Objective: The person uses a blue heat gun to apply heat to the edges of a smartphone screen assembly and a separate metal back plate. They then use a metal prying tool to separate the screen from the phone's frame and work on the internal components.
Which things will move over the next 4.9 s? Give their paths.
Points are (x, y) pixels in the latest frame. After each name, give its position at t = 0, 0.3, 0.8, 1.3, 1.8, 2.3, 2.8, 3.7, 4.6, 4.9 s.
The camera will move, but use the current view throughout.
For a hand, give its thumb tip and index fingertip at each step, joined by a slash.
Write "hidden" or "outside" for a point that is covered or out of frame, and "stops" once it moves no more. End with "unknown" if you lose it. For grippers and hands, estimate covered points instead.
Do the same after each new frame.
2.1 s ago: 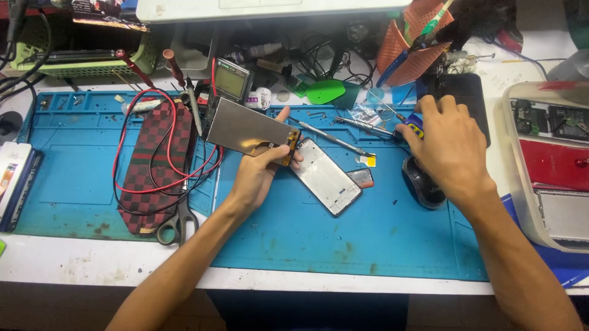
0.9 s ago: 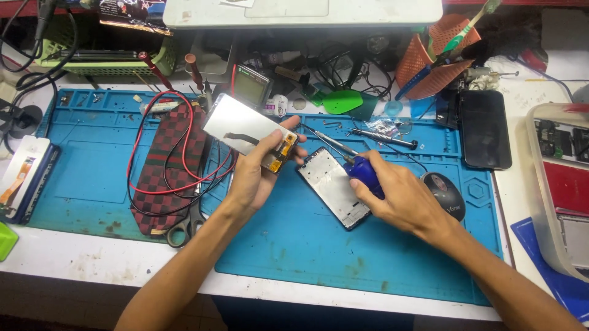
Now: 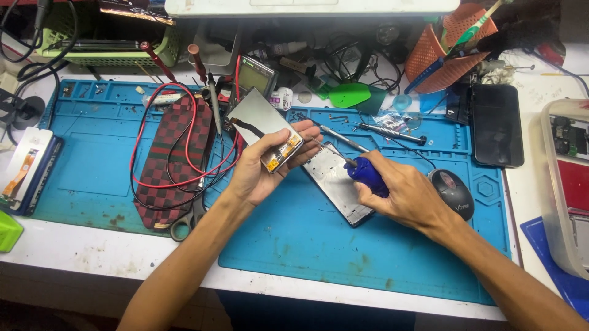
smartphone screen assembly with orange flex cable: (265, 130) (266, 130) (249, 123) (252, 125) stops
left hand: (285, 131)/(309, 123) (285, 132)/(309, 125) (281, 123)/(298, 107) stops

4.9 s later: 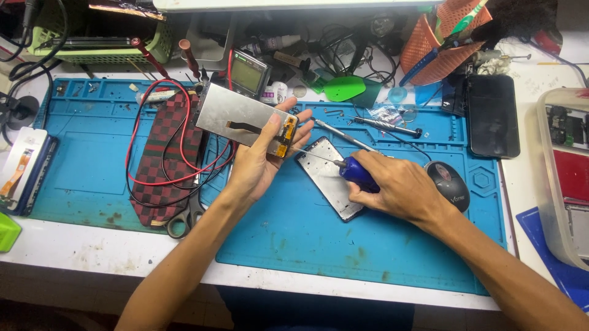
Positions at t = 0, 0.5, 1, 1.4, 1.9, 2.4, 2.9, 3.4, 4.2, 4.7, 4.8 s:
smartphone screen assembly with orange flex cable: (246, 122) (247, 123) (271, 127) (331, 178) (361, 200) (361, 200) (361, 200) (361, 200) (361, 200) (354, 181) (338, 148)
blue handheld tool with thin metal rod: (359, 174) (361, 171) (373, 163) (370, 182) (380, 179) (377, 181) (381, 178) (387, 177) (392, 166) (384, 172) (385, 165)
left hand: (275, 118)/(291, 100) (276, 118)/(293, 100) (304, 144)/(312, 125) (329, 188)/(329, 155) (306, 154)/(313, 152) (295, 155)/(294, 159) (294, 145)/(296, 150) (295, 142)/(298, 149) (290, 113)/(291, 112) (340, 175)/(344, 189) (328, 148)/(340, 167)
right hand: (346, 183)/(351, 158) (347, 180)/(354, 155) (364, 171)/(356, 166) (360, 184)/(347, 189) (373, 186)/(353, 173) (366, 191)/(347, 168) (376, 190)/(351, 172) (382, 192)/(357, 174) (385, 178)/(364, 151) (375, 186)/(355, 169) (372, 172)/(356, 153)

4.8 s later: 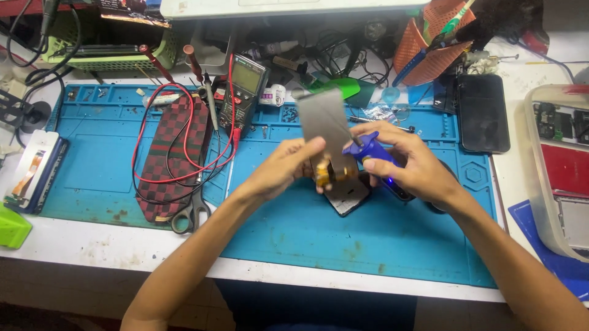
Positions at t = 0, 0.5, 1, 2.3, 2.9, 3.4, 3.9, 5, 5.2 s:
smartphone screen assembly with orange flex cable: (328, 137) (259, 96) (258, 97) (261, 99) (264, 100) (284, 104) (305, 121) (277, 151) (278, 150)
blue handheld tool with thin metal rod: (375, 157) (366, 157) (363, 156) (360, 164) (358, 166) (363, 166) (369, 157) stops
left hand: (322, 143)/(334, 161) (277, 114)/(278, 107) (279, 116)/(279, 107) (280, 118)/(280, 111) (280, 117)/(283, 111) (293, 126)/(286, 109) (297, 130)/(293, 115) (293, 125)/(301, 111) (290, 125)/(294, 120)
right hand: (363, 163)/(349, 147) (352, 165)/(354, 144) (348, 167)/(354, 148) (344, 173)/(350, 152) (343, 175)/(349, 152) (351, 179)/(342, 157) (359, 166)/(352, 146) (356, 162)/(355, 137) (354, 164)/(356, 141)

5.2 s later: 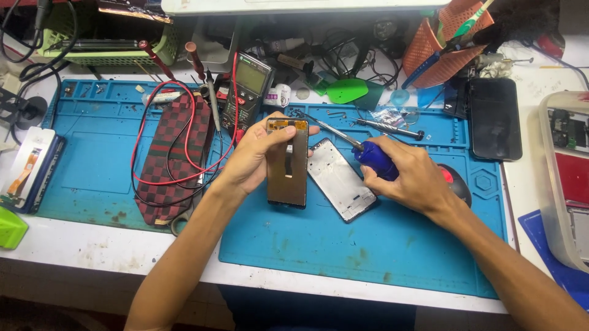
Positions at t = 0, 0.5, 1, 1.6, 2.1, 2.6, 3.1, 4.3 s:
blue handheld tool with thin metal rod: (376, 160) (375, 162) (374, 163) (374, 164) (373, 165) (376, 161) (372, 166) (368, 171)
left hand: (297, 130)/(300, 124) (292, 132)/(292, 126) (296, 134)/(294, 130) (293, 132)/(290, 126) (293, 132)/(292, 127) (289, 129)/(288, 124) (294, 132)/(292, 128) (287, 131)/(285, 132)
right hand: (361, 170)/(363, 146) (358, 172)/(361, 149) (358, 173)/(360, 149) (356, 175)/(359, 150) (355, 176)/(358, 152) (360, 172)/(362, 148) (355, 178)/(357, 152) (354, 182)/(355, 156)

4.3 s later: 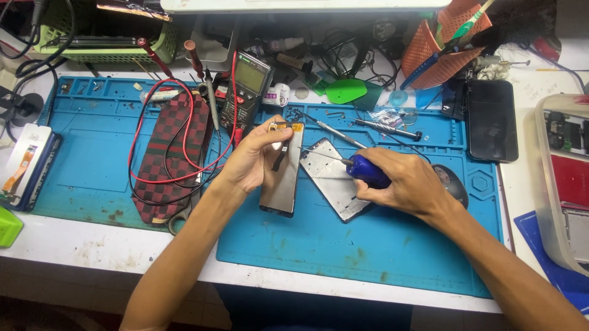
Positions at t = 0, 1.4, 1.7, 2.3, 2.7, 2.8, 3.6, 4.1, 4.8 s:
smartphone screen assembly with orange flex cable: (281, 168) (280, 165) (287, 156) (288, 153) (292, 133) (293, 136) (286, 134) (284, 134) (278, 145)
blue handheld tool with thin metal rod: (367, 171) (365, 181) (369, 175) (377, 159) (377, 156) (376, 156) (368, 170) (363, 179) (349, 185)
left hand: (286, 130)/(285, 131) (288, 129)/(284, 132) (287, 119)/(286, 118) (287, 137)/(293, 123) (285, 117)/(290, 102) (284, 117)/(289, 108) (292, 133)/(289, 108) (289, 132)/(288, 107) (276, 122)/(312, 141)
right hand: (352, 182)/(354, 155) (353, 195)/(347, 170) (355, 186)/(352, 159) (359, 166)/(367, 139) (359, 163)/(367, 137) (358, 164)/(367, 139) (352, 179)/(354, 153) (348, 189)/(346, 164) (338, 199)/(338, 170)

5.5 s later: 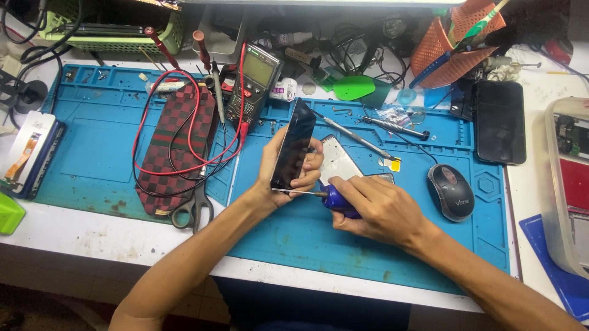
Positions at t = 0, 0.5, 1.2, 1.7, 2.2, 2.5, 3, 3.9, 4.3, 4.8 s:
smartphone screen assembly with orange flex cable: (294, 145) (288, 114) (263, 100) (260, 99) (262, 99) (262, 99) (266, 102) stops
blue handheld tool with thin metal rod: (341, 200) (376, 162) (370, 167) (373, 164) (367, 168) (369, 167) (368, 168) (364, 172) (359, 177) (359, 176)
left hand: (293, 123)/(324, 146) (295, 120)/(283, 103) (278, 113)/(251, 86) (277, 110)/(248, 85) (277, 111)/(246, 85) (279, 113)/(250, 88) (279, 115)/(252, 90) (282, 116)/(256, 90) (285, 117)/(259, 92) (283, 122)/(252, 90)
right hand: (330, 212)/(332, 183) (359, 167)/(370, 143) (353, 173)/(364, 148) (356, 169)/(368, 147) (352, 174)/(364, 151) (353, 171)/(363, 148) (351, 175)/(363, 151) (347, 178)/(357, 154) (343, 186)/(352, 161) (345, 186)/(355, 159)

